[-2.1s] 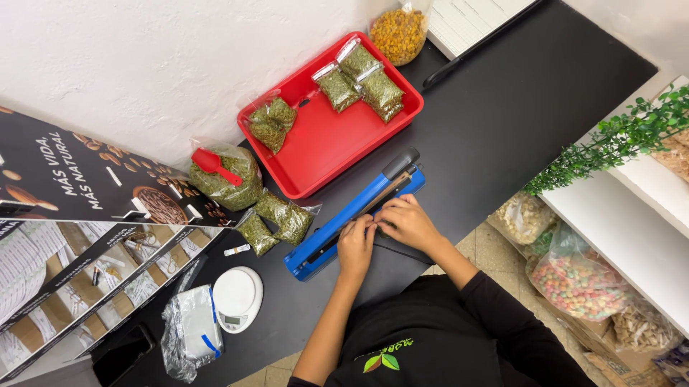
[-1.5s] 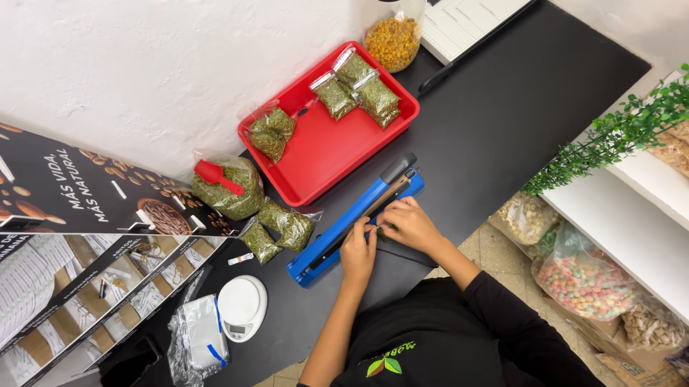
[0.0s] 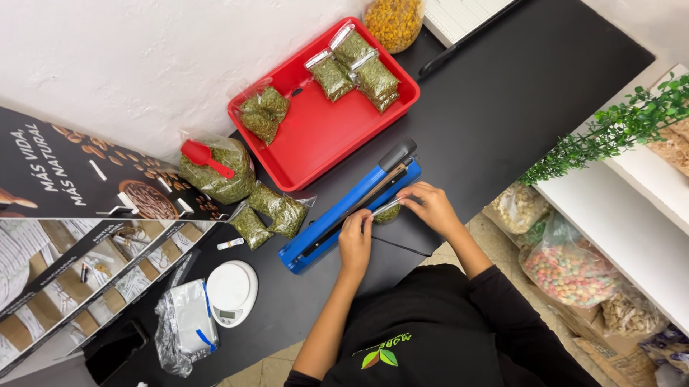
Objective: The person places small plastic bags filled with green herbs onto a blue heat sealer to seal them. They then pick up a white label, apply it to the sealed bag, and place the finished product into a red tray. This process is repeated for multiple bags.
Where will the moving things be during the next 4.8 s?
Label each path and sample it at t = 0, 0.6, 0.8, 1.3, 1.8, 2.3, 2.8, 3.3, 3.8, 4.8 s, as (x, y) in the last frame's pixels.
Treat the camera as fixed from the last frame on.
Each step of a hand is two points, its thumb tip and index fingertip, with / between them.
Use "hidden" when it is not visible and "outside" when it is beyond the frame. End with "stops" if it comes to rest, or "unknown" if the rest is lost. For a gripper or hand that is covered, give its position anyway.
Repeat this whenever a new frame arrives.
left hand: (370, 216)/(370, 213) (367, 215)/(372, 211) (368, 216)/(371, 212) (395, 205)/(397, 192) (393, 202)/(397, 192) (384, 205)/(386, 190) (366, 215)/(367, 202) (365, 221)/(365, 210) (395, 203)/(399, 191) (387, 216)/(389, 200)

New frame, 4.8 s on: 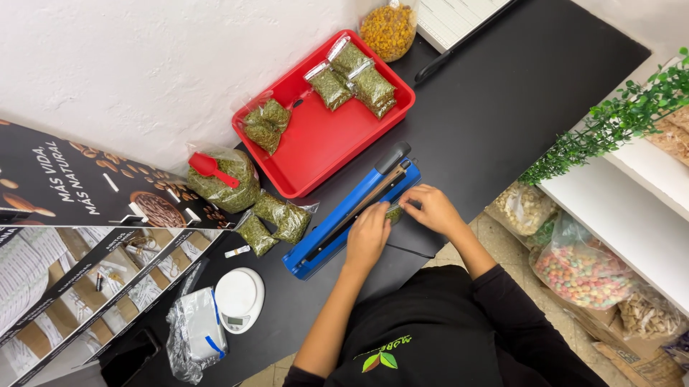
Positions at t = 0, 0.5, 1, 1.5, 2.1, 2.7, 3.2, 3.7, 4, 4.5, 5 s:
small herb bag with white label: (394, 213) (394, 213) (394, 214) (404, 228) (411, 229) (404, 217) stops
left hand: (387, 218)/(388, 202) (388, 210)/(387, 192) (388, 210)/(387, 192) (395, 213)/(395, 196) (395, 205)/(397, 185) (387, 167)/(393, 143) (392, 167)/(401, 139) (393, 168)/(403, 146) (393, 169)/(403, 147) (404, 165)/(398, 150) (404, 164)/(398, 150)
right hand: (401, 206)/(400, 205) (413, 198)/(413, 196) (399, 202)/(405, 202) (398, 240)/(392, 220) (404, 229)/(401, 217) (402, 193)/(395, 197) (400, 189)/(396, 196) stops

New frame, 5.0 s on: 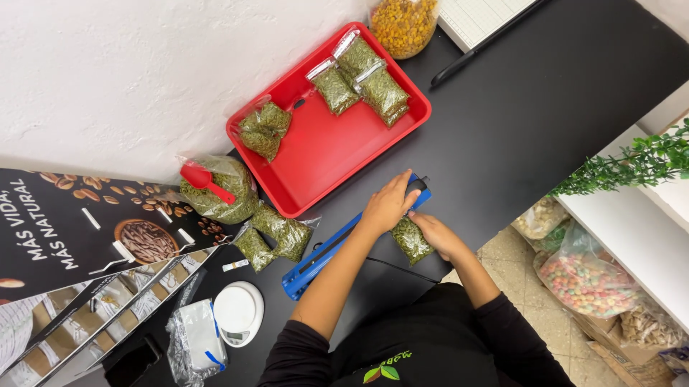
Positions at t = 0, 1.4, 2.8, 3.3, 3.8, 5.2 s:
small herb bag with white label: (411, 239) (408, 237) (417, 262) (401, 292) (381, 301) (357, 113)
left hand: (416, 191)/(410, 170) (415, 192)/(408, 172) (389, 256)/(387, 231) (375, 287)/(368, 260) (369, 294)/(370, 269) (378, 145)/(384, 126)
right hand: (410, 209)/(404, 213) (406, 209)/(401, 213) (414, 258)/(405, 247) (399, 285)/(393, 274) (390, 281)/(377, 278) (456, 194)/(463, 185)

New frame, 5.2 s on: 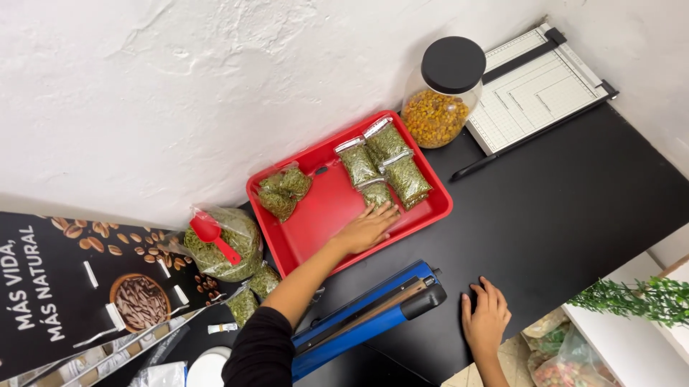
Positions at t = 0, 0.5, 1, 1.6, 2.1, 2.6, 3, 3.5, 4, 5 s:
small clear bag of green herbs: (295, 181) (295, 181) (296, 185) (313, 228) outside outside outside (378, 382) (394, 354) (385, 335)
left hand: (394, 234)/(401, 214) (382, 224)/(405, 215) (282, 176)/(281, 154) (288, 231)/(280, 207) outside outside outside/(328, 380) outside/(341, 373) (374, 353)/(358, 347) (382, 344)/(382, 331)
right hand: (465, 295)/(472, 286) (465, 297)/(473, 287) (461, 299)/(470, 287) (461, 299)/(469, 287) (413, 379)/(404, 365) outside outside outside (402, 349)/(405, 349) (385, 333)/(387, 331)

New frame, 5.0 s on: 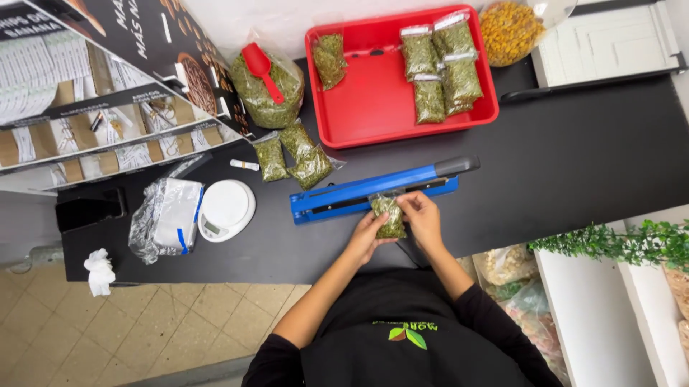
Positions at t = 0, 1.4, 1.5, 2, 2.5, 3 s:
small clear bag of green herbs: (388, 215) (373, 217) (372, 217) (372, 219) (381, 216) (370, 225)
left hand: (388, 212)/(388, 207) (390, 234)/(389, 222) (389, 234)/(389, 225) (390, 246)/(389, 216) (385, 225)/(383, 214) (372, 235)/(373, 211)
right hand: (398, 199)/(399, 198) (360, 227)/(362, 199) (357, 227)/(360, 198) (361, 228)/(362, 199) (392, 209)/(397, 196) (389, 220)/(387, 219)

